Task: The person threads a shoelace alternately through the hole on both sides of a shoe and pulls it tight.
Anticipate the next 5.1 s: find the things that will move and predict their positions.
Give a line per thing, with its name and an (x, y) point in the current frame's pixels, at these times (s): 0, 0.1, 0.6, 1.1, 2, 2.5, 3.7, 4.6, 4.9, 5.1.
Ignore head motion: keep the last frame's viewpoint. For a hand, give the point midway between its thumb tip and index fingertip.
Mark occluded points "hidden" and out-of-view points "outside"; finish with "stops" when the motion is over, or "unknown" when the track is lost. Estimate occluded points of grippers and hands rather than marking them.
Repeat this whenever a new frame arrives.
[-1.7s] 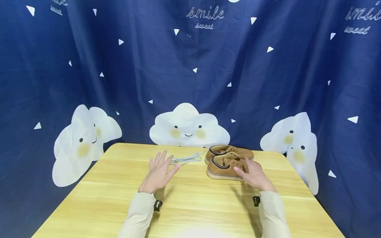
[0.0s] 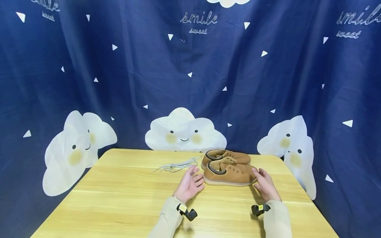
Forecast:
brown leather shoe: (230, 175) (230, 174) (223, 178) (216, 184) (201, 197) (196, 201) stops
gray shoelace: (178, 165) (178, 165) (178, 165) (178, 165) (178, 165) (178, 165) (178, 165) (186, 165) (184, 166) (181, 167)
left hand: (196, 169) (196, 170) (191, 173) (187, 184) (172, 198) (164, 203) (173, 165) (173, 167) (169, 169) (163, 170)
right hand: (257, 169) (257, 169) (252, 172) (243, 184) (229, 199) (225, 203) stops

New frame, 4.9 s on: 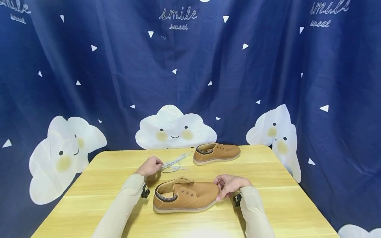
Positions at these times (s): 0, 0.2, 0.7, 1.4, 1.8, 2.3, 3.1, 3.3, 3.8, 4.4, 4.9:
gray shoelace: (173, 163) (170, 164) (167, 165) (161, 167) (162, 166) (166, 165) (169, 168) (172, 175) (177, 192) (180, 188) (188, 203)
left hand: (160, 167) (154, 168) (154, 173) (148, 167) (153, 163) (161, 171) (163, 179) (167, 187) (181, 189) (178, 197) (175, 195)
right hand: (215, 195) (215, 195) (216, 194) (215, 194) (215, 194) (203, 176) (189, 166) (191, 168) (184, 194) (210, 185) (201, 196)

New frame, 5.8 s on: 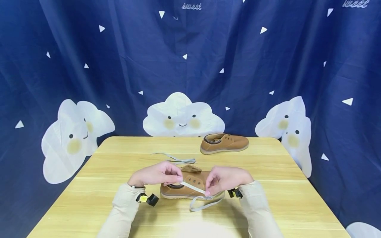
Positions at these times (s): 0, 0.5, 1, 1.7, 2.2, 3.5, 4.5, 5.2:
left hand: (179, 184) (182, 185) (188, 189) (190, 171) (198, 175) (198, 177) (199, 165) (193, 169)
right hand: (205, 197) (200, 196) (194, 196) (199, 188) (199, 194) (197, 190) (197, 172) (199, 177)

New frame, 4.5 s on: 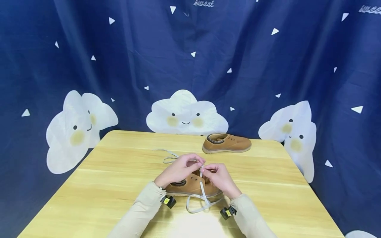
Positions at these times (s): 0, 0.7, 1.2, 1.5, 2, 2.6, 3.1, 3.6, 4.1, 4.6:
gray shoelace: (204, 195) (205, 195) (205, 195) (206, 195) (205, 194) (205, 193) (204, 192) (201, 189) (199, 187) (200, 182)
left hand: (202, 164) (196, 168) (195, 167) (196, 166) (198, 166) (198, 161) (193, 173) stops
right hand: (200, 172) (202, 176) (202, 177) (200, 175) (201, 174) (200, 164) (200, 160) (203, 154) (206, 149) (212, 145)

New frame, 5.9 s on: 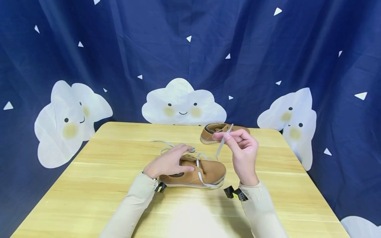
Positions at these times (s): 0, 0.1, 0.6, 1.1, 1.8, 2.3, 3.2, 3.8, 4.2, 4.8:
gray shoelace: (201, 163) (202, 162) (200, 162) (200, 164) (199, 173) (199, 175) (199, 158) (200, 159) (200, 158) (203, 172)
left hand: (192, 160) (192, 158) (191, 166) (191, 170) (190, 171) (190, 171) (191, 170) (192, 170) (192, 170) (192, 158)
right hand: (224, 137) (224, 138) (223, 142) (206, 152) (201, 171) (202, 175) (201, 176) (200, 175) (198, 177) (219, 174)

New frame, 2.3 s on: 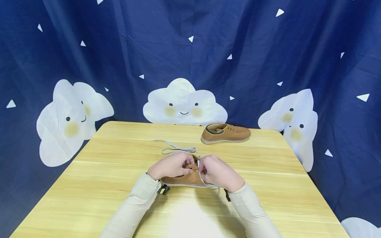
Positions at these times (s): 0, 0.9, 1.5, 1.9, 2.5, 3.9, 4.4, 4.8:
gray shoelace: (200, 175) (200, 158) (201, 159) (201, 158) (204, 172) (191, 160) (189, 161) (193, 163)
left hand: (191, 171) (192, 170) (193, 170) (194, 170) (193, 158) (175, 129) (166, 137) (171, 145)
right hand: (203, 175) (202, 176) (201, 175) (200, 177) (220, 174) (218, 176) stops

